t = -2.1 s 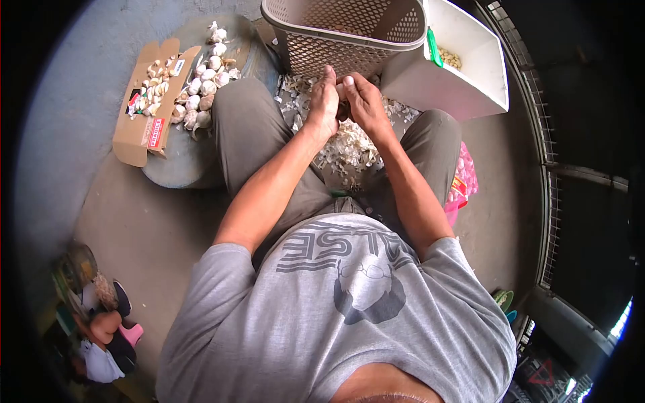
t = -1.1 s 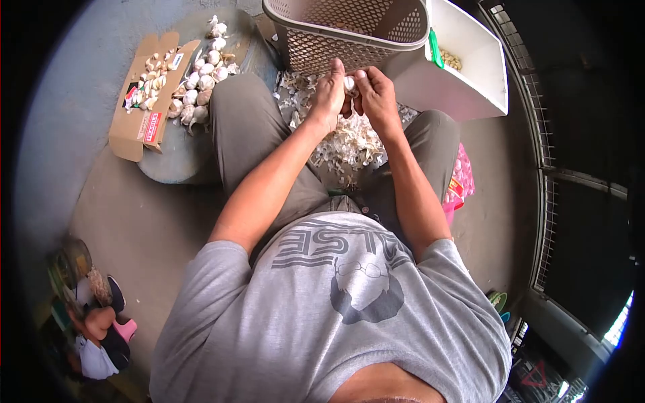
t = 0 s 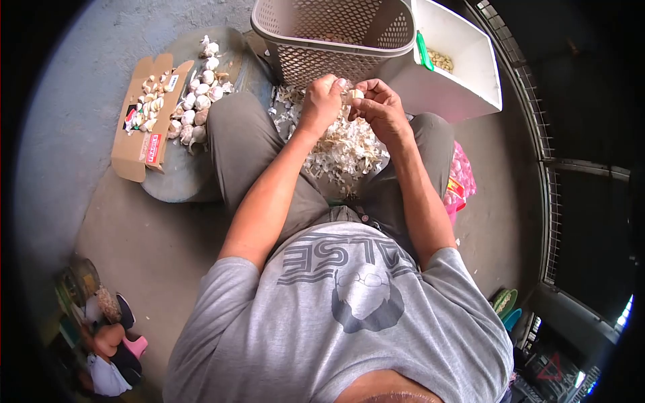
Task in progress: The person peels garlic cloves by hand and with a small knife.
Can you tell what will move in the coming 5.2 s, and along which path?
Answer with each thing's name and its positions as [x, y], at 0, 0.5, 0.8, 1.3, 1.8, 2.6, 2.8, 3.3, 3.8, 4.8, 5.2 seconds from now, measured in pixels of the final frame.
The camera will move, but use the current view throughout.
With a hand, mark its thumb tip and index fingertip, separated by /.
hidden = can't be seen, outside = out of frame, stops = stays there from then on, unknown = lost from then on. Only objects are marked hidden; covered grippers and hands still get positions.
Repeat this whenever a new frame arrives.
small garlic clove cluster: [356, 96] [389, 86] [363, 94] [352, 95] [353, 96] [334, 103] [369, 101] [345, 92] [339, 90] [347, 84] [353, 90]
left hand: [342, 81]/[338, 90] [341, 86]/[344, 91] [349, 95]/[352, 85] [341, 86]/[345, 89] [347, 89]/[350, 96] [338, 101]/[346, 99] [338, 88]/[348, 92] [340, 83]/[348, 90] [335, 80]/[342, 82] [354, 86]/[350, 85] [351, 85]/[352, 93]
right hand: [358, 100]/[361, 90] [385, 90]/[393, 80] [359, 100]/[365, 88] [350, 97]/[353, 88] [348, 99]/[353, 91] [343, 110]/[341, 106] [377, 92]/[367, 93] [340, 95]/[342, 99] [359, 101]/[362, 92] [369, 66]/[344, 69] [352, 89]/[352, 82]

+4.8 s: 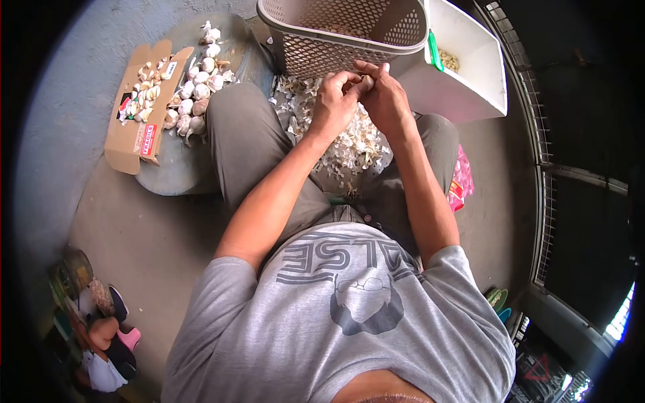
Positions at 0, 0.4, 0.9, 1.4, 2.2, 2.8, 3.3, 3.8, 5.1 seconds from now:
small garlic clove cluster: [359, 81] [364, 87] [356, 92] [348, 93] [348, 84] [346, 83] [344, 90] hidden hidden
left hand: [366, 83]/[361, 81] [362, 83]/[363, 90] [356, 83]/[359, 94] [340, 80]/[350, 87] [344, 68]/[354, 91] [346, 75]/[353, 88] [343, 82]/[346, 92] [339, 61]/[339, 56] [184, 132]/[170, 124]
right hand: [384, 64]/[355, 65] [364, 87]/[363, 79] [356, 92]/[358, 91] [361, 87]/[356, 87] [389, 65]/[388, 62] [353, 95]/[359, 88] [346, 93]/[350, 96] [353, 40]/[352, 21] [469, 180]/[459, 166]

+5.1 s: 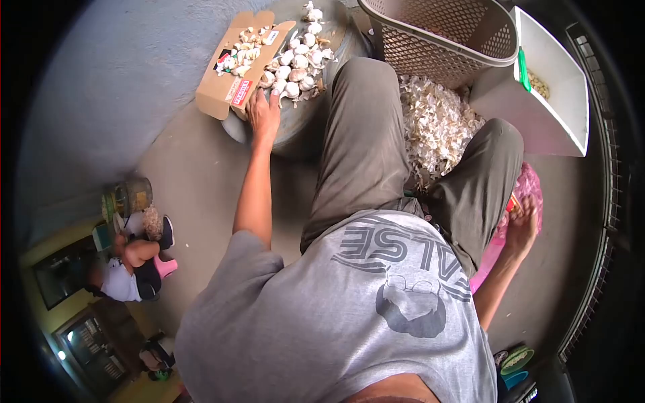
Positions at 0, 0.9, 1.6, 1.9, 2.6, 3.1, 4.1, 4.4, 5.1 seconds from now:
whole white garlic bulb with stem: [266, 80] [262, 94] [436, 111] [431, 101] [431, 87] [435, 98] [439, 103] [442, 101] [447, 98]
left hand: [278, 93]/[266, 83] [258, 93]/[252, 94] [432, 147]/[429, 122] [453, 108]/[437, 96] [435, 69]/[438, 81] [437, 81]/[438, 94] [446, 75]/[441, 93] [447, 79]/[443, 91] [447, 87]/[447, 93]
right hand: [536, 210]/[530, 194] [471, 232]/[473, 225] [438, 122]/[425, 112] [433, 116]/[427, 126] [449, 107]/[450, 110] [432, 113]/[431, 116] [472, 97]/[475, 100] [449, 95]/[444, 98] [458, 86]/[450, 95]

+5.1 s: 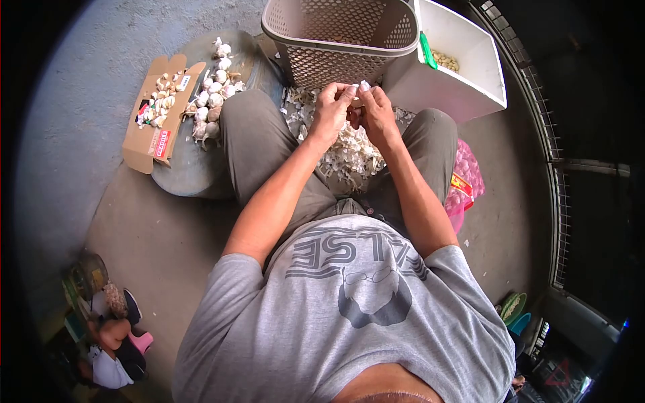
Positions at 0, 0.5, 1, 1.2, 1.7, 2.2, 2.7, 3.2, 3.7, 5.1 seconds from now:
right hand: [365, 84]/[359, 95] [364, 86]/[357, 93] [363, 85]/[358, 90] [359, 86]/[357, 91] [365, 85]/[362, 90] [365, 83]/[355, 82] [364, 84]/[349, 83] [356, 87]/[351, 81] [348, 99]/[358, 87] [361, 91]/[364, 94]

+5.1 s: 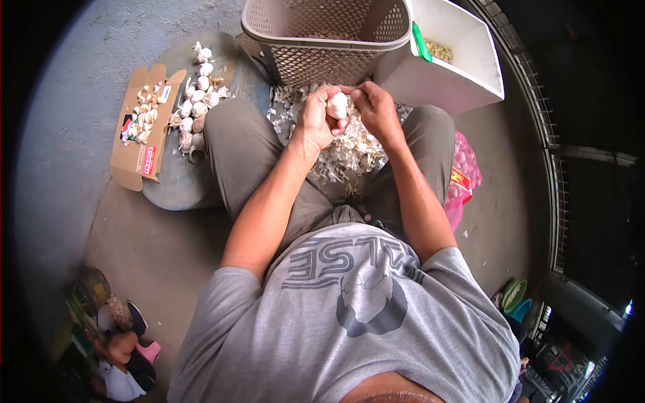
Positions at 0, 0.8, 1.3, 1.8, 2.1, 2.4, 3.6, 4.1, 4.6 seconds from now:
whole white garlic bulb with stem: [338, 105] [339, 99] [350, 92] [349, 92] [349, 94] [348, 97] [317, 94] [328, 86] [329, 82]
small green-handled knife: [421, 42] [421, 42] [421, 42] [421, 42] [421, 42] [421, 42] [421, 42] [420, 40] [442, 45]
left hand: [332, 87]/[348, 92] [330, 83]/[350, 89] [347, 81]/[353, 82] [340, 78]/[355, 84] [344, 87]/[353, 82] [348, 87]/[351, 87] [297, 70]/[318, 90] [317, 66]/[333, 78] [318, 64]/[334, 77]
right hand: [352, 92]/[356, 95] [352, 94]/[355, 101] [360, 90]/[359, 97] [353, 97]/[357, 88] [358, 93]/[362, 86] [357, 90]/[361, 90] [346, 105]/[351, 107] [416, 44]/[424, 34] [435, 47]/[438, 36]

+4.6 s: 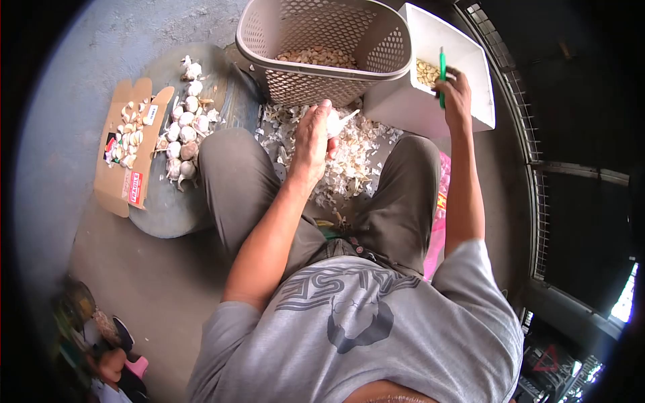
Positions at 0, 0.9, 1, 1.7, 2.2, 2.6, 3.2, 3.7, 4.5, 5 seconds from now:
small green-handled knife: [442, 77] [361, 148] [359, 147] [371, 135] [367, 143] [365, 143] [378, 138] [363, 153] [365, 150] [391, 144]
left hand: [323, 104]/[337, 116] [341, 112]/[333, 119] [342, 113]/[333, 118] [326, 102]/[329, 118] [330, 103]/[337, 114] [336, 104]/[341, 120] [332, 107]/[338, 126] [339, 111]/[342, 124] [344, 115]/[340, 132] [335, 111]/[337, 120]
right hand: [438, 83]/[441, 70] [371, 162]/[368, 146] [371, 161]/[368, 146] [381, 151]/[381, 138] [375, 157]/[377, 142] [373, 156]/[374, 143] [385, 151]/[387, 141] [371, 164]/[373, 154] [376, 161]/[375, 154] [401, 156]/[400, 146]

